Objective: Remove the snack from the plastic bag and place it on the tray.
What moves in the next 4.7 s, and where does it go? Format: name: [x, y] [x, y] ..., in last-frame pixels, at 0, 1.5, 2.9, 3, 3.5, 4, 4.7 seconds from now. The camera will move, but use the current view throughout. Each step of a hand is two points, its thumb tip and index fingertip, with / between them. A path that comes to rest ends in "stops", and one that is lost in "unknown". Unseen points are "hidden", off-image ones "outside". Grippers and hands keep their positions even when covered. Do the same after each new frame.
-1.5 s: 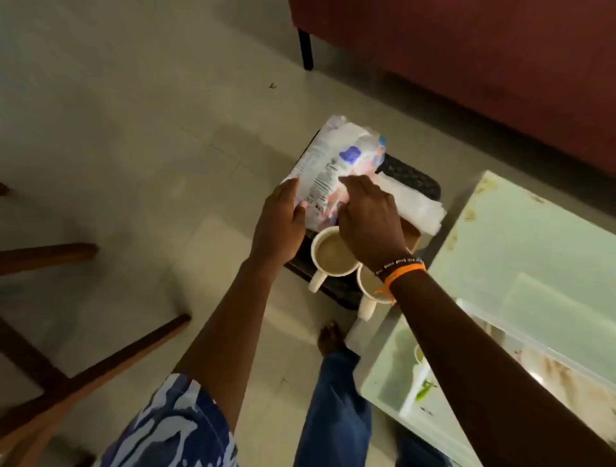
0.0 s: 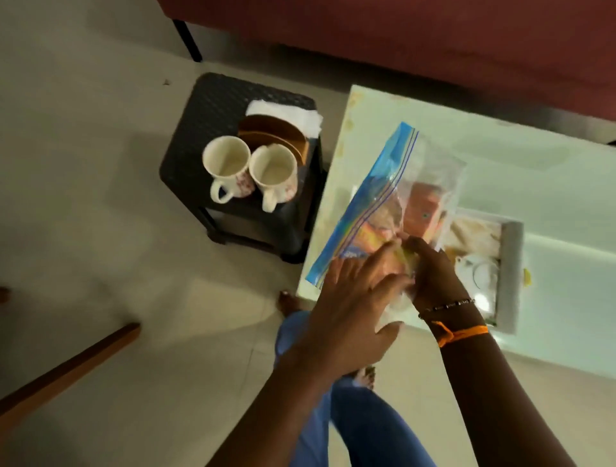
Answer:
clear zip bag with blue seal: [390, 207] [442, 282] [440, 295] [445, 298] [464, 311] [466, 315] [435, 295]
orange Kurkure snack packet: hidden hidden [471, 298] [509, 302] outside [538, 309] [571, 318]
left hand: [400, 323]/[410, 279] [406, 281]/[414, 280] [441, 294]/[446, 262] [449, 297]/[460, 261] [479, 330]/[497, 273] [478, 329]/[486, 273] [386, 269]/[390, 231]
right hand: [397, 238]/[390, 230] [499, 303]/[488, 286] [463, 295]/[464, 281] [506, 307]/[507, 281] [601, 335]/[615, 315] [550, 344]/[546, 323] [383, 277]/[372, 249]

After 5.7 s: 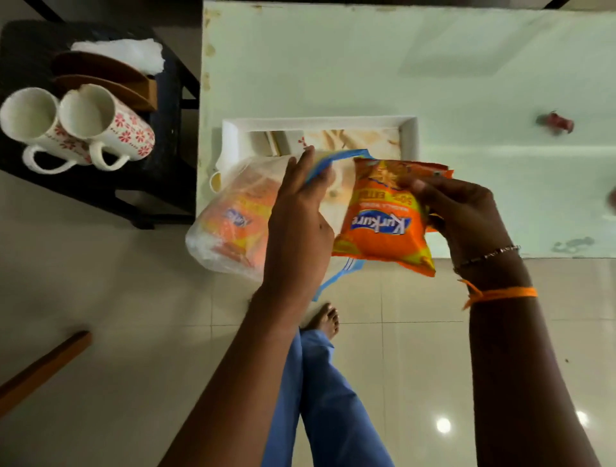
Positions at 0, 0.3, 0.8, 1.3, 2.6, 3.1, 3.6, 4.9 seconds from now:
clear zip bag with blue seal: [265, 220] [297, 210] [304, 213] [278, 215] [220, 241] [204, 240] [178, 254] [224, 235]
orange Kurkure snack packet: [387, 214] [453, 134] [407, 149] stops
orange Kurkure snack packet: hidden hidden hidden hidden [363, 214] [334, 218] [347, 218] [347, 218]
orange Kurkure snack packet: hidden hidden hidden hidden [195, 261] [167, 264] [215, 225] [331, 132]
left hand: [302, 207]/[326, 160] [331, 208]/[344, 156] [341, 219]/[357, 161] [281, 225]/[280, 157] [256, 265]/[250, 202] [188, 277]/[177, 206] [170, 279]/[152, 205] [280, 224]/[254, 181]
right hand: [413, 182]/[402, 174] [471, 154]/[478, 133] [424, 169]/[423, 156] [336, 205]/[321, 202] [371, 228]/[366, 203] [329, 209]/[310, 198] [202, 245]/[198, 247] [351, 236]/[350, 216]

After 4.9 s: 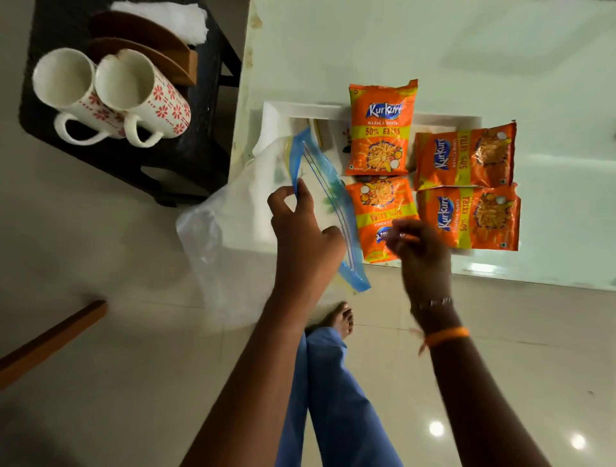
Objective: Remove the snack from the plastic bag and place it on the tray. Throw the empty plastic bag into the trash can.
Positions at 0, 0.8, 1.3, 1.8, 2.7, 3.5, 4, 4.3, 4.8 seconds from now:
clear zip bag with blue seal: [260, 231] [323, 262] [378, 264] [523, 310] outside outside outside outside outside
left hand: [323, 226]/[298, 175] [261, 229]/[282, 243] [307, 249]/[309, 189] [485, 232]/[495, 206] outside outside outside outside outside
right hand: [394, 245]/[397, 223] [391, 254]/[392, 237] [429, 312]/[467, 270] [580, 369]/[597, 383] outside outside outside outside outside

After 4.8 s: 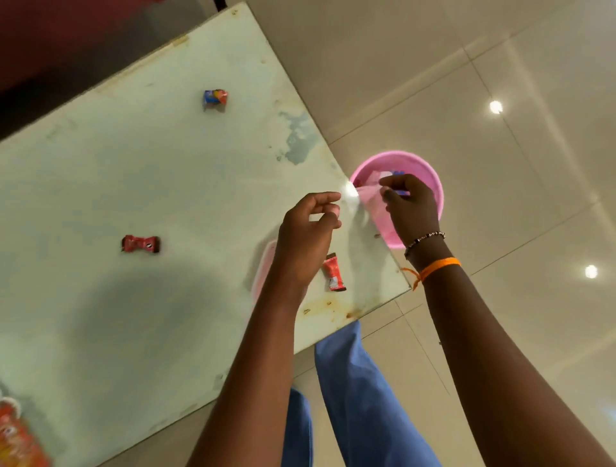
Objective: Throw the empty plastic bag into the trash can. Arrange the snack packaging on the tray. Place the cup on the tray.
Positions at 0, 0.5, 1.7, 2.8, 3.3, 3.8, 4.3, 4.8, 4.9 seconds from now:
orange Kurkure snack packet: [8, 449] [8, 449] [8, 449] [8, 449] [47, 420] [51, 416] [76, 401] stops
orange Kurkure snack packet: outside outside outside outside [8, 352] stops
left hand: [333, 210]/[345, 197] [73, 396]/[82, 376] outside outside outside outside outside outside outside
right hand: [384, 189]/[380, 181] [99, 372]/[67, 386] outside outside outside outside outside outside outside

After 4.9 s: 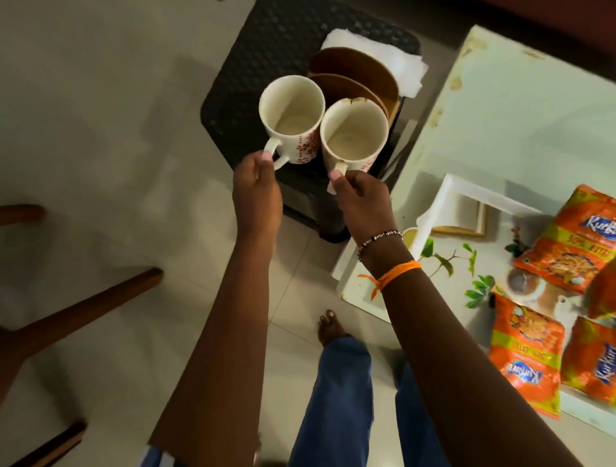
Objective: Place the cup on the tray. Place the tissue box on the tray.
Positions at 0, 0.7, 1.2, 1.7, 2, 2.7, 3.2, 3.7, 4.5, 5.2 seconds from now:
white mug with red flowers: [293, 116] [350, 173] [452, 281] [442, 297] [444, 298] [442, 308] stops
chipped white mug with red flowers: [354, 137] [417, 192] [513, 313] [507, 328] [507, 326] [515, 335] stops
wooden napkin holder: [354, 77] [354, 77] [354, 77] [354, 77] [354, 77] [354, 77] [346, 100] [410, 167] [464, 261] [456, 266]
left hand: [264, 152]/[270, 147] [331, 209]/[342, 217] [428, 314]/[434, 323] [423, 332]/[429, 339] [427, 332]/[423, 327] [361, 175]/[361, 163] [314, 106]/[307, 84] [361, 165]/[362, 138] [455, 256]/[459, 262] [410, 183]/[419, 177]
right hand: [331, 168]/[327, 183] [408, 234]/[400, 247] [507, 355]/[497, 368] [488, 364]/[493, 379] [499, 362]/[497, 366] [412, 179]/[407, 181] [370, 107]/[388, 66] [462, 186]/[481, 155] [519, 297]/[532, 264] [467, 192]/[473, 184]

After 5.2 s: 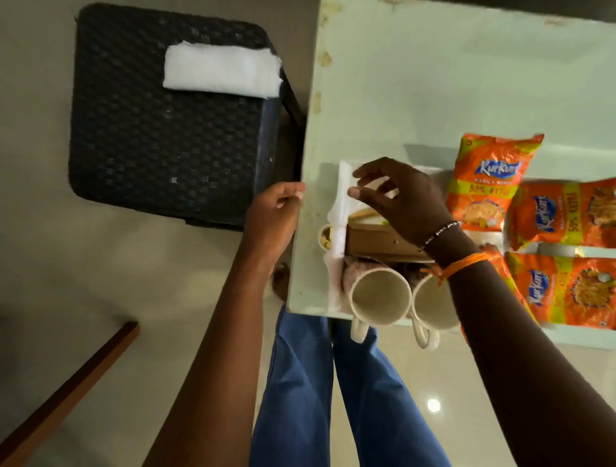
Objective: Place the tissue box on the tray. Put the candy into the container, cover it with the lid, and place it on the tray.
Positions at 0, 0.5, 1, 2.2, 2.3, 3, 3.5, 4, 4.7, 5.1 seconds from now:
orange Kurkure snack packet: [563, 289] [563, 289] [563, 289] [563, 289] [563, 289] [563, 289] [563, 289] [563, 286] [592, 299] [592, 299]
orange Kurkure snack packet: [501, 284] [501, 284] [501, 284] [501, 284] [501, 284] [501, 284] [480, 295] [485, 302] [488, 306] [496, 310]
wooden napkin holder: [387, 243] [387, 243] [387, 243] [400, 250] [402, 251] [426, 262] stops
folded white tissues: [222, 69] [223, 69] [293, 129] [409, 246] [409, 246] [424, 252] stops
left hand: [297, 192]/[308, 180] [213, 128]/[223, 116] [234, 149]/[227, 143] [360, 241]/[360, 220] [360, 239]/[362, 221] [425, 234]/[424, 209] [505, 313]/[530, 309] [509, 321]/[511, 273] [511, 327]/[516, 267] [524, 323]/[524, 270]
right hand: [347, 190]/[354, 176] [247, 75]/[278, 79] [324, 130]/[340, 111] [443, 259]/[440, 223] [446, 259]/[438, 224] [481, 214]/[474, 195] [475, 309]/[483, 280] [523, 280]/[529, 255] [523, 238]/[533, 205] [529, 243]/[546, 207]

